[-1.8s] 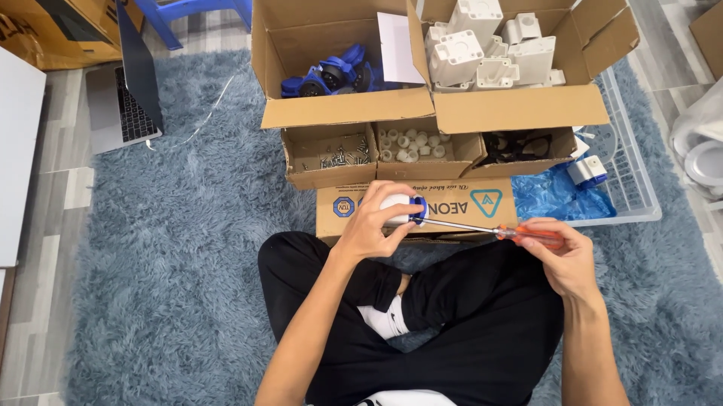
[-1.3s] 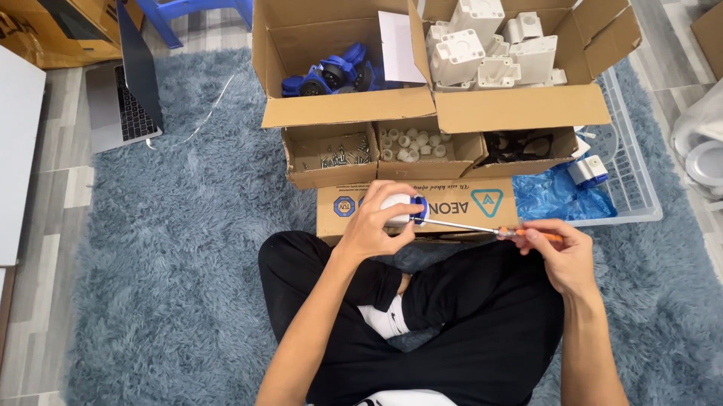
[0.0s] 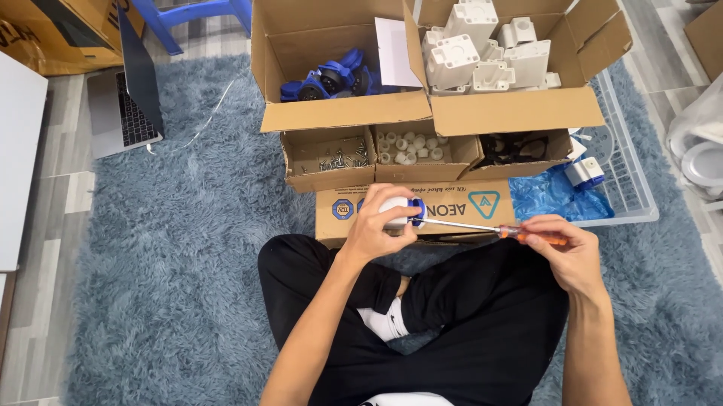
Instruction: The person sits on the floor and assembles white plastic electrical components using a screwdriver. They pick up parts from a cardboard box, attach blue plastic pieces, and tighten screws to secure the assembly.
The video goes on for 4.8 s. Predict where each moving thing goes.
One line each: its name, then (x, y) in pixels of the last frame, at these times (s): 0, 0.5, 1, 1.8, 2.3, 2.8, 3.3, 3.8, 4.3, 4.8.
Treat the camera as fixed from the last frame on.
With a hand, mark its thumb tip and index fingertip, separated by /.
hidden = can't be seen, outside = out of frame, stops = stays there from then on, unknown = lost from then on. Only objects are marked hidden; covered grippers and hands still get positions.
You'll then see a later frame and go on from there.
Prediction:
orange-handled screwdriver: (497, 230) (504, 227) (513, 235) (540, 249) (552, 251) (619, 297) (608, 268) (553, 250) (524, 238) (521, 231)
left hand: (407, 220)/(419, 212) (416, 219)/(419, 214) (413, 219)/(419, 221) (365, 165)/(363, 168) (297, 239)/(301, 236) (305, 297)/(299, 276) (316, 301)/(313, 288) (333, 295)/(331, 278) (417, 227)/(383, 183) (415, 219)/(393, 189)
right hand: (527, 239)/(527, 229) (532, 246)/(537, 242) (547, 257)/(554, 253) (557, 273)/(571, 271) (565, 282)/(583, 277) (642, 339)/(654, 321) (622, 315)/(645, 302) (600, 272)/(601, 265) (568, 255)/(568, 240) (576, 235)/(570, 228)

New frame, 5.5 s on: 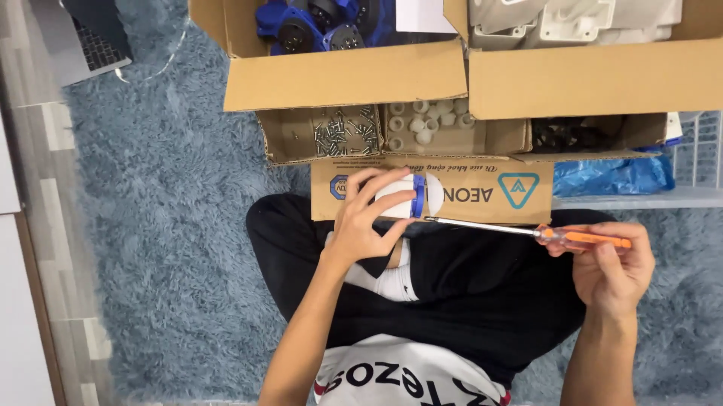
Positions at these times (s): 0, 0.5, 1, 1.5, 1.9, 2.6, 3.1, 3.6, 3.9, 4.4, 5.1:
orange-handled screwdriver: (531, 232) (519, 228) (520, 224) (521, 229) (515, 228) stops
right hand: (604, 246)/(597, 234) (584, 238)/(579, 227) (582, 236)/(576, 223) (587, 241)/(584, 230) (576, 236)/(569, 225) (550, 245)/(560, 238) (551, 229)/(549, 218) (563, 210)/(542, 219) (551, 233)/(555, 220) stops

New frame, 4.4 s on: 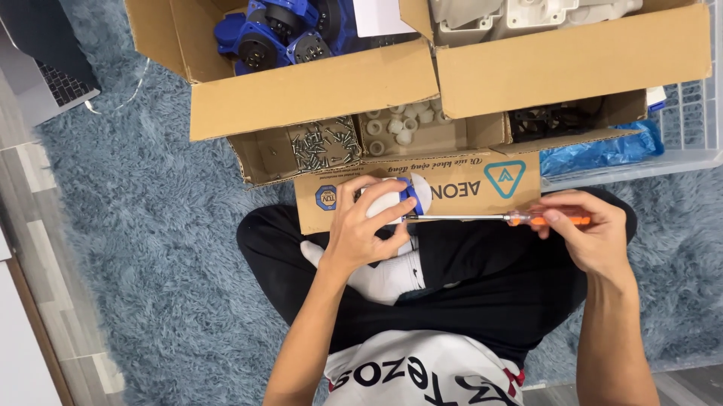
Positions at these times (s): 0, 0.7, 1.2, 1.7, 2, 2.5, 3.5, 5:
orange-handled screwdriver: (505, 218) (505, 216) (506, 216) (515, 217) (525, 219) (531, 199) (478, 181) (494, 186)
blue socket cover with black insert: (410, 197) (409, 196) (410, 196) (409, 198) (408, 202) (407, 206) (408, 200) (422, 245)
white plastic socket housing: (384, 202) (383, 202) (384, 202) (384, 202) (383, 203) (380, 210) (386, 196) (406, 198)
left hand: (399, 215)/(413, 203) (398, 218)/(413, 204) (399, 217)/(412, 204) (403, 215)/(413, 206) (409, 213)/(410, 207) (350, 194)/(356, 196) (412, 225)/(418, 183) (434, 270)/(428, 233)
right hand: (545, 213)/(543, 203) (545, 217)/(545, 206) (549, 205)/(543, 202) (560, 228)/(566, 222) (574, 234)/(579, 228) (573, 218)/(582, 206) (509, 196)/(514, 184) (440, 221)/(428, 211)

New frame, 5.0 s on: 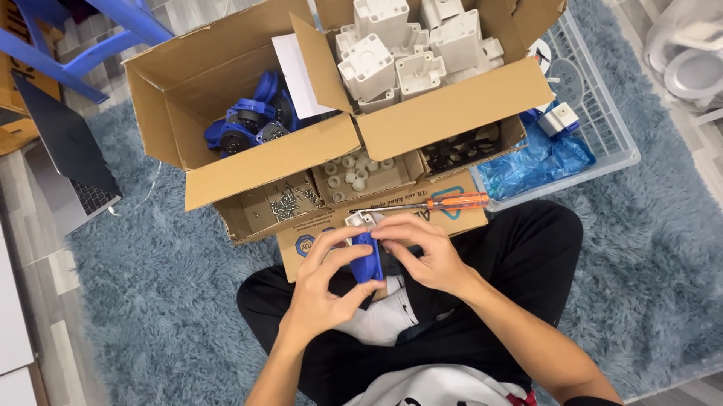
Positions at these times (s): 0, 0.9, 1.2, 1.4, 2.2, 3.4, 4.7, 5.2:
orange-handled screwdriver: (423, 205) (423, 205) (415, 208) (423, 206) (425, 261) (409, 270) (403, 297) (402, 296)
blue socket cover with black insert: (365, 258) (316, 272) (316, 268) (313, 272) (320, 273) (318, 279) (326, 280) (328, 285)
left hand: (383, 280)/(370, 249) (299, 284)/(316, 250) (291, 273)/(313, 249) (289, 272)/(312, 250) (309, 272)/(331, 255) (310, 267)/(332, 260) (324, 266)/(344, 266) (326, 269)/(343, 271)
right hand: (386, 242)/(373, 234) (500, 154)/(494, 142) (412, 218)/(406, 212) (415, 209)/(407, 209) (438, 255)/(402, 263) (409, 268)/(381, 273) (401, 300)/(379, 289) (399, 298)/(377, 289)

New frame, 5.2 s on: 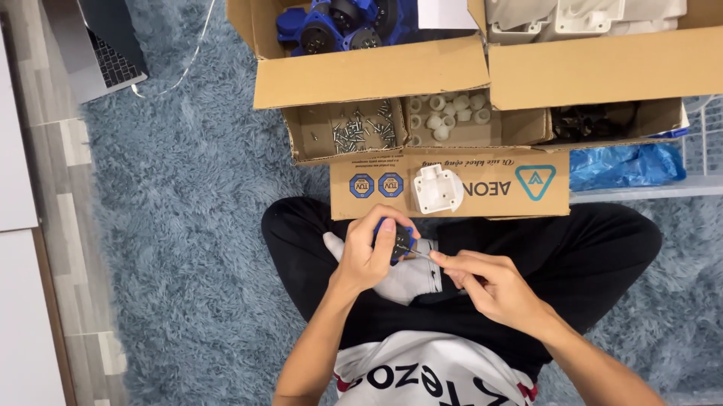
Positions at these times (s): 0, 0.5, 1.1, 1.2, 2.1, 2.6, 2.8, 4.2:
orange-handled screwdriver: (469, 272) (465, 267) (466, 261) (464, 262) (526, 182) (520, 180) stops
blue socket cover with black insert: (396, 240) (379, 236) (386, 232) (386, 235) (381, 249) (399, 247) (411, 245) (402, 247)
left hand: (394, 220)/(407, 228) (369, 217)/(389, 220) (369, 205)/(392, 218) (368, 209)/(390, 220) (397, 276)/(389, 229) (383, 242)/(402, 223) (391, 230)/(411, 224) (370, 227)/(394, 230)
right hand: (454, 270)/(432, 254) (463, 264)/(431, 256) (455, 254)/(424, 248) (454, 257)/(423, 252) (513, 181)/(497, 178) (492, 193)/(488, 181) (415, 291)/(425, 242) (400, 277)/(410, 231)

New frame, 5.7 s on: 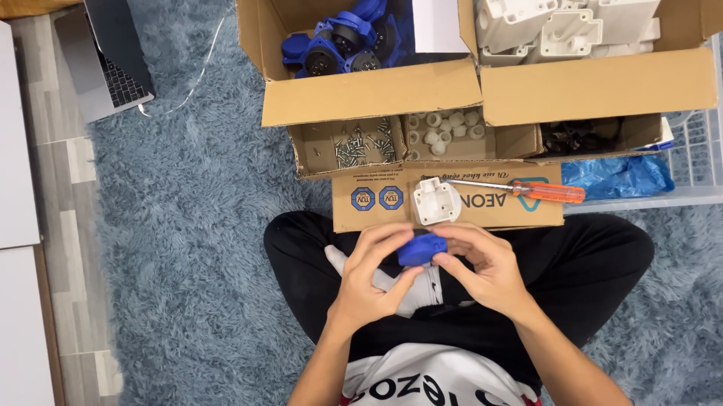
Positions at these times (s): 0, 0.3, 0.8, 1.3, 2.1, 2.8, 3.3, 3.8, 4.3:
blue socket cover with black insert: (421, 249) (417, 249) (381, 253) (329, 46) hidden hidden hidden hidden hidden
white plastic socket housing: (434, 202) (434, 202) (434, 202) (434, 202) (434, 202) (418, 229) (422, 237) (431, 241) (440, 253)
left hand: (423, 265)/(414, 228) (419, 262)/(409, 220) (408, 265)/(386, 233) (341, 56)/(341, 30) (363, 120)/(365, 109) (430, 252)/(409, 204) (428, 264)/(407, 205) (427, 272)/(418, 208) (443, 282)/(414, 268)
right hand: (437, 257)/(433, 229) (436, 264)/(433, 250) (460, 259)/(469, 219) (482, 253)/(482, 225) (438, 234)/(457, 198) (423, 244)/(426, 225) (446, 263)/(437, 213) (436, 265)/(432, 247) (464, 276)/(441, 213)

